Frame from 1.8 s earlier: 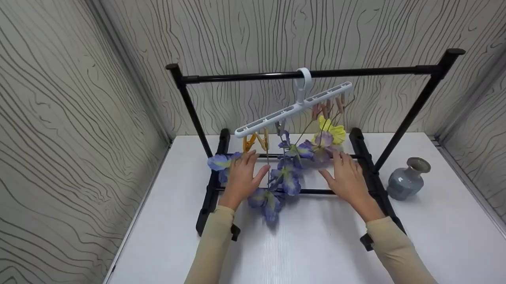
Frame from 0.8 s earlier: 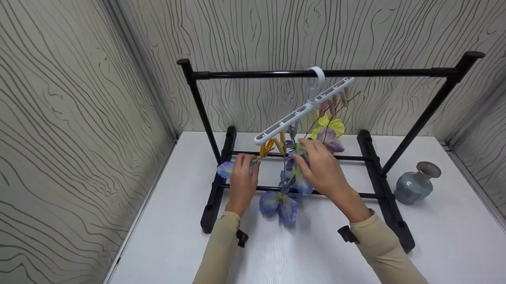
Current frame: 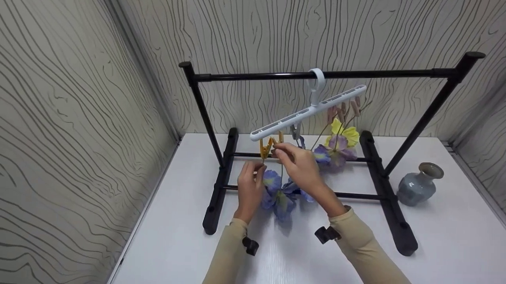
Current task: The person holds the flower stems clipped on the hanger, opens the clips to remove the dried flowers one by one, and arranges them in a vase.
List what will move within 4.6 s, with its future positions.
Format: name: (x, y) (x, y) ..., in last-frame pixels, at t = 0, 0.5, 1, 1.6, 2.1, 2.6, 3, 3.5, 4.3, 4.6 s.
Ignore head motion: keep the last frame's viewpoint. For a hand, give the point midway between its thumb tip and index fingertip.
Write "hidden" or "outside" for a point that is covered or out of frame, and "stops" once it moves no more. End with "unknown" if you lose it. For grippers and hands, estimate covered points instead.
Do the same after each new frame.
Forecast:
blue artificial iris: (271, 181) (272, 199) (269, 213) (275, 219) (239, 196) (230, 181) (229, 174) (228, 171) (220, 171) (219, 163)
blue artificial iris: (281, 204) (281, 204) (281, 204) (281, 204) (281, 204) (281, 204) (281, 204) (281, 204) (281, 204) (291, 201)
orange clothes peg: (266, 148) (262, 145) (251, 127) stops
left hand: (271, 172) (272, 175) (273, 178) (282, 186) (278, 187) (271, 186) (269, 188) (277, 192) (292, 180) (290, 181)
right hand: (280, 155) (276, 150) (274, 152) (273, 157) (284, 163) (293, 182) (295, 191) (295, 190) (292, 186) (293, 181)

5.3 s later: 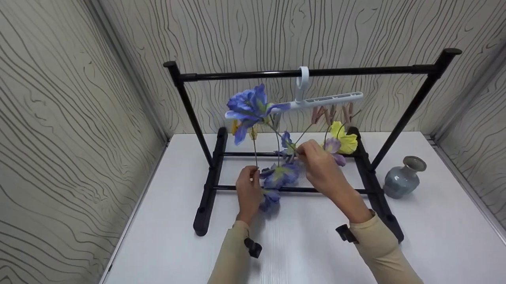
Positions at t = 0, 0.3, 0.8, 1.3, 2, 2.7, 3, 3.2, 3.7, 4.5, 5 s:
blue artificial iris: (251, 110) (297, 87) (360, 69) (401, 78) (495, 87) (493, 101) (485, 149) (483, 153) (487, 128) (479, 150) (473, 143)
blue artificial iris: (269, 200) (268, 199) (268, 201) (265, 200) (262, 197) stops
left hand: (266, 177) (263, 176) (263, 176) (261, 175) (258, 175) stops
right hand: (306, 162) (324, 156) (359, 147) (387, 151) (437, 151) (456, 156) (465, 160) (466, 161) (448, 161) (444, 166) (440, 166)

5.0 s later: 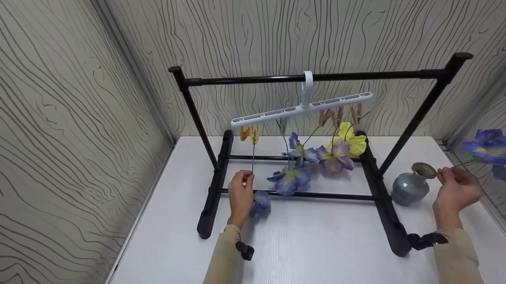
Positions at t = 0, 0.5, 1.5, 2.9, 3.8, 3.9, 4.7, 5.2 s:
blue artificial iris: (488, 150) (463, 159) (460, 165) stops
blue artificial iris: (261, 204) (262, 205) (267, 212) (266, 217) (269, 219) (270, 220) (256, 220) (224, 198)
left hand: (260, 180) (261, 182) (266, 184) (267, 188) (271, 189) (271, 189) (265, 188) (263, 190)
right hand: (452, 173) (444, 180) (345, 168) (265, 135) (261, 132) (263, 131) (263, 137) (278, 161)

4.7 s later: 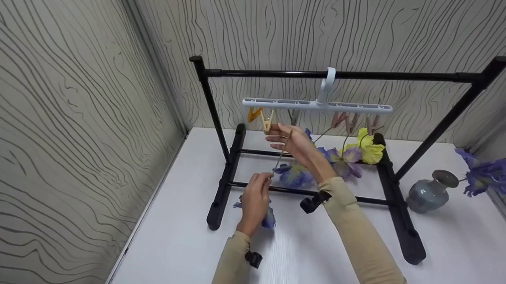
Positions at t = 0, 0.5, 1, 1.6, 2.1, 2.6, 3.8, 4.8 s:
blue artificial iris: (266, 216) (236, 191) (237, 182) (244, 178) (245, 171) (255, 168) (265, 158) (328, 77)
blue artificial iris: (295, 175) (295, 175) (295, 175) (295, 175) (295, 175) (295, 175) (295, 175) (309, 198)
left hand: (278, 185) (275, 186) (278, 189) (286, 193) (288, 191) (297, 195) (303, 169) (297, 173)
right hand: (279, 133) (293, 159) (306, 187) (314, 203) (313, 204) (324, 200) (344, 186) (362, 163)

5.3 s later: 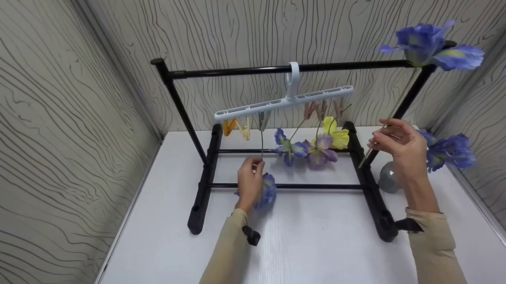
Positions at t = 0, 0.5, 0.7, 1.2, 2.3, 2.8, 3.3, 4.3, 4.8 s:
blue artificial iris: (429, 47) (464, 71) (485, 97) (494, 138) (497, 134) (486, 142) (480, 151) (464, 147) (464, 147)
right hand: (381, 134) (409, 144) (420, 147) (451, 153) (442, 164) (431, 166) (412, 173) (302, 133) (282, 122)

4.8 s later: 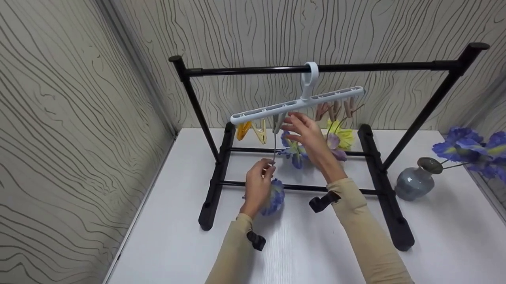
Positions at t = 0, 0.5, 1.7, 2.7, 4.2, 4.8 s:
blue artificial iris: (274, 196) (275, 201) (237, 191) (250, 170) (323, 130) (405, 85)
left hand: (281, 172) (283, 174) (278, 179) (287, 184) (299, 174) (305, 159)
right hand: (296, 123) (284, 124) (290, 132) (312, 194) (373, 184) (404, 161)

